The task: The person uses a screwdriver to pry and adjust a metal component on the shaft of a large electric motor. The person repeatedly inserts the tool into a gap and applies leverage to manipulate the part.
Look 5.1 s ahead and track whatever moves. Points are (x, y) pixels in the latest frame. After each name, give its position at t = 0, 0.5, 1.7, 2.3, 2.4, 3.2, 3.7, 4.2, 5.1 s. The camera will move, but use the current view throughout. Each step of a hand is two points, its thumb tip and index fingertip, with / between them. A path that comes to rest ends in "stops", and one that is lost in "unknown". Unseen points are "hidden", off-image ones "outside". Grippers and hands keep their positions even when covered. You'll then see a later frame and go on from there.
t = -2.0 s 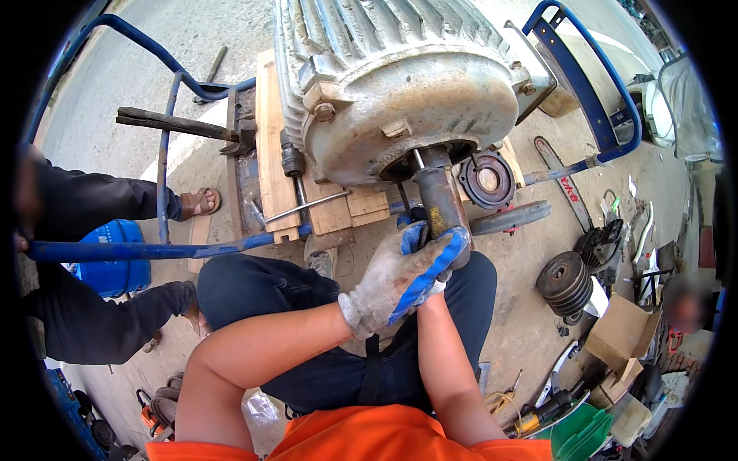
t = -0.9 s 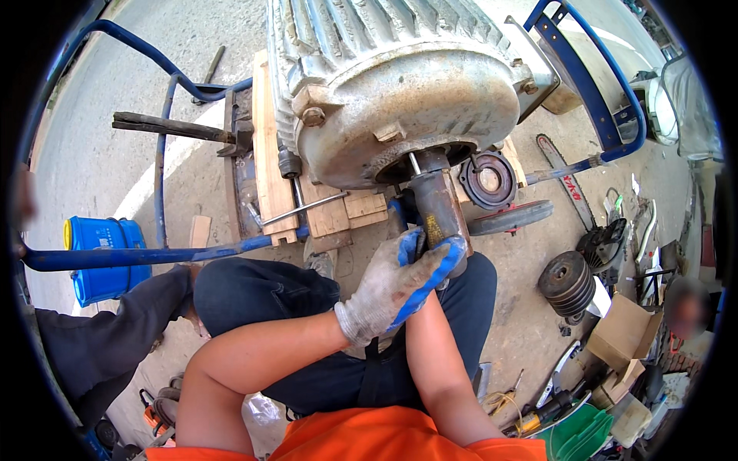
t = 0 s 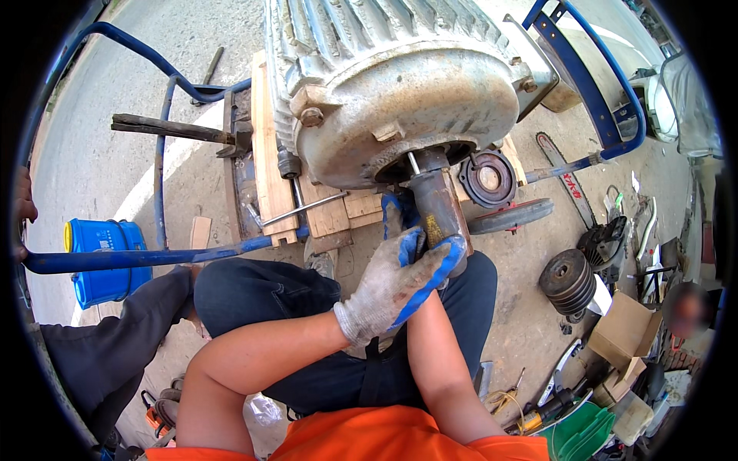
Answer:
screwdriver with dark worn handle: (426, 184) (425, 184) (425, 184) (423, 185) (423, 185) (416, 190) (424, 237) (428, 239) (457, 324)
left hand: (449, 249)/(450, 243) (452, 250)/(450, 246) (459, 255)/(454, 251) (457, 246)/(456, 245) (455, 244)/(455, 242) (420, 224)/(421, 223) (439, 268)/(435, 264) (437, 268)/(439, 261) (454, 365)/(450, 336)
right hand: (427, 204)/(416, 191) (422, 222)/(413, 208) (418, 230)/(415, 216) (467, 164)/(469, 166) (467, 162)/(469, 167) (464, 163)/(464, 176) (465, 174)/(460, 178) (464, 171)/(460, 179) (486, 325)/(458, 294)

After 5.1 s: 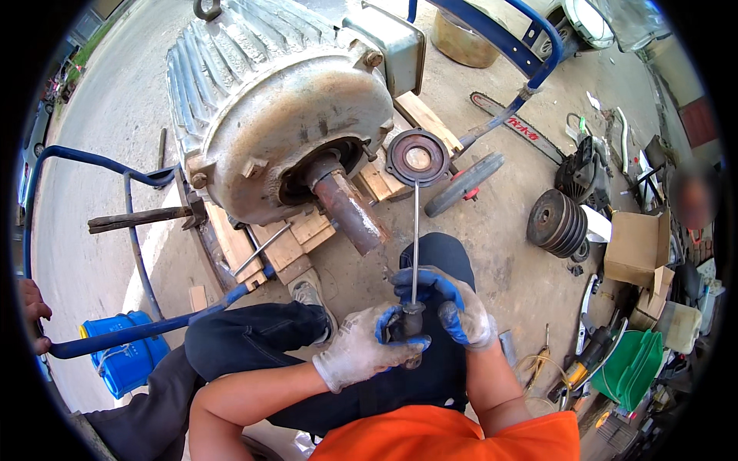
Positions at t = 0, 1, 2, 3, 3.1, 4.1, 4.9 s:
screwdriver with dark worn handle: (413, 309) (496, 273) (493, 240) (397, 164) (396, 164) (385, 163) (413, 267)
round rusty bearing cover: (417, 158) (417, 158) (460, 211) (350, 309) (349, 306) (353, 302) (385, 254)
long dark bolt: (368, 151) (368, 151) (368, 151) (370, 156) (370, 153) (361, 151) (429, 229)
long dark bolt: hidden (312, 213) hidden (284, 311) (284, 307) (285, 308) (319, 250)
left hand: (425, 350)/(417, 322) (306, 204)/(307, 204) (403, 326)/(397, 286) (318, 360)/(325, 307) (315, 357)/(323, 306) (315, 354)/(326, 309) (355, 284)/(360, 245)
right hand: (435, 302)/(406, 280) (497, 268)/(487, 252) (481, 222)/(475, 227) (379, 160)/(382, 179) (376, 160)/(379, 178) (358, 162)/(367, 169) (422, 249)/(400, 246)

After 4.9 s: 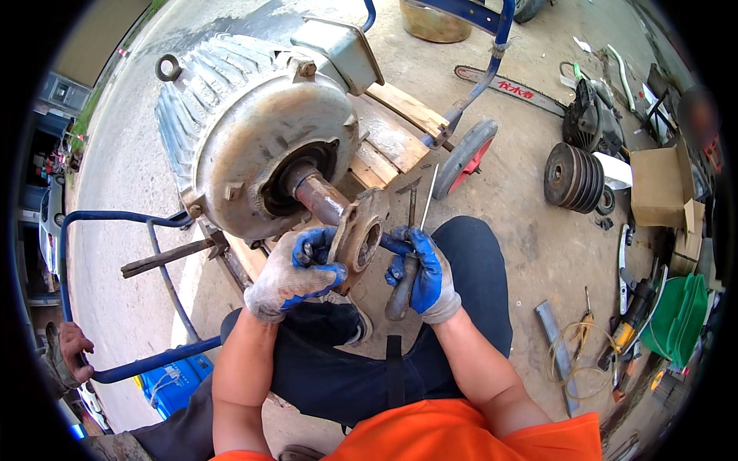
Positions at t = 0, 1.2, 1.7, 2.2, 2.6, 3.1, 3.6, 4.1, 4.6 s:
screwdriver with dark worn handle: (415, 251) (428, 238) (393, 284) (377, 283) (381, 287) (376, 289) (376, 309) (374, 304) (372, 294)
round rusty bearing cover: (361, 241) (331, 200) (327, 194) (325, 198) (325, 198) (325, 198) (325, 198) (325, 198) (337, 197)
long dark bolt: (412, 210) (375, 224) (360, 304) (350, 305) (357, 295) (359, 305) hidden hidden hidden
long dark bolt: (308, 249) (292, 254) (292, 247) (296, 276) hidden hidden hidden (311, 283) hidden
left hand: (343, 274)/(349, 239) (312, 243)/(299, 246) (312, 243)/(299, 241) (319, 263)/(320, 267) (346, 255)/(358, 264) (355, 257)/(359, 276) (344, 257)/(351, 272) (288, 248)/(337, 251) (288, 238)/(338, 191)
right hand: (420, 232)/(399, 233) (401, 241)/(404, 231) (377, 299)/(397, 303) (364, 296)/(383, 304) (374, 300)/(390, 295) (371, 300)/(376, 291) (375, 283)/(363, 284) (406, 349)/(399, 326) (404, 338)/(392, 313)

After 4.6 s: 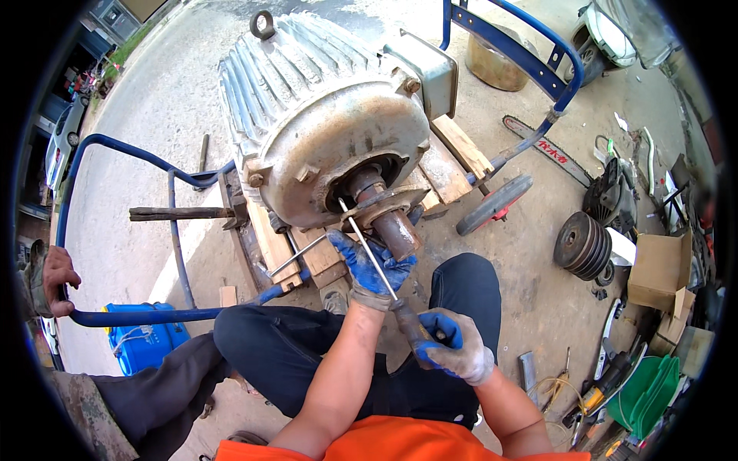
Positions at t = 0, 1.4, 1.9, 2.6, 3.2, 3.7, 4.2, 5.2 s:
screwdriver with dark worn handle: (400, 307) (400, 290) (395, 289) (396, 289) (396, 288) (392, 274) (377, 251) (366, 232)
round rusty bearing cover: (383, 207) (374, 190) (374, 190) (373, 189) stops
left hand: (323, 232)/(382, 202) (326, 219)/(362, 189) (325, 218)/(361, 190) (325, 219)/(361, 190) (324, 211)/(353, 183) (320, 210)/(349, 183) (323, 209)/(349, 183) (326, 213)/(358, 191)
right hand: (421, 354)/(413, 329) (427, 340)/(417, 312) (422, 340)/(414, 313) (419, 336)/(415, 313) (420, 336)/(414, 312) (418, 323)/(410, 299) (401, 297)/(396, 275) (386, 276)/(388, 258)

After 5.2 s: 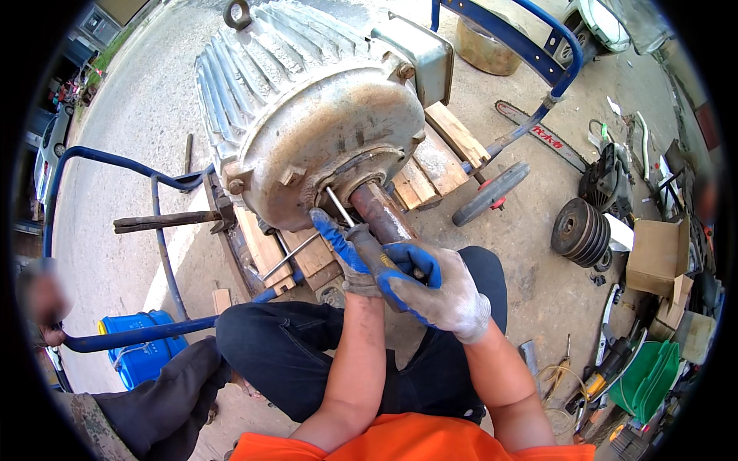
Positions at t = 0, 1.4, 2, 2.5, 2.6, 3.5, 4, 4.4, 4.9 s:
screwdriver with dark worn handle: (360, 235) (341, 224) (330, 219) (328, 220) (326, 221) (337, 217) stops
long dark bolt: hidden (432, 194) (408, 172) (404, 172) (402, 173) (404, 171) (401, 170) stops
left hand: (316, 214)/(348, 187) (321, 216)/(348, 225) (296, 208)/(337, 201) (297, 203)/(334, 202) (295, 205)/(333, 202) (312, 238)/(342, 237) (309, 226)/(334, 214) (343, 245)/(334, 223) (317, 227)/(325, 225)
right hand: (385, 283)/(385, 261) (456, 185)/(446, 178) (421, 190)/(417, 174) (413, 197)/(412, 174) (412, 199)/(410, 176) (406, 190)/(421, 175) (400, 184)/(411, 176) (386, 183)/(388, 187) (382, 185)/(388, 191)

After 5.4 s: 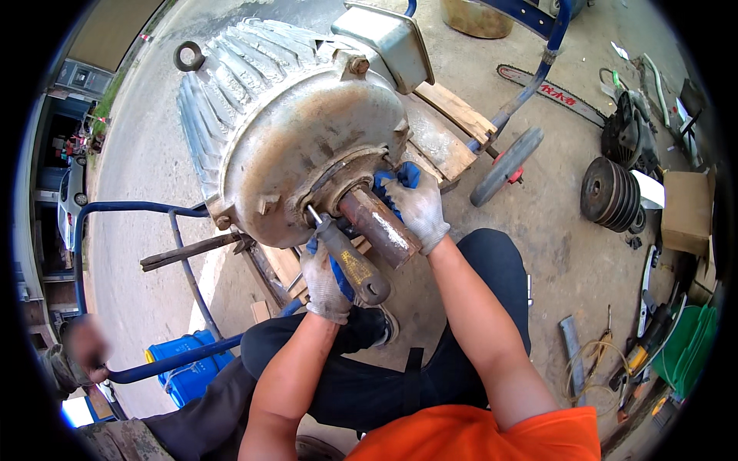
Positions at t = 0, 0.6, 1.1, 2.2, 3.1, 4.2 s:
left hand: (318, 234)/(325, 224) (347, 269)/(313, 234) (310, 245)/(325, 226) (340, 249)/(330, 221) (342, 248)/(333, 222) (346, 247)/(330, 220)
right hand: (384, 181)/(385, 181) (400, 186)/(414, 171) (396, 179)/(409, 162) (395, 174)/(407, 160) (389, 175)/(403, 165) (390, 173)/(401, 160)

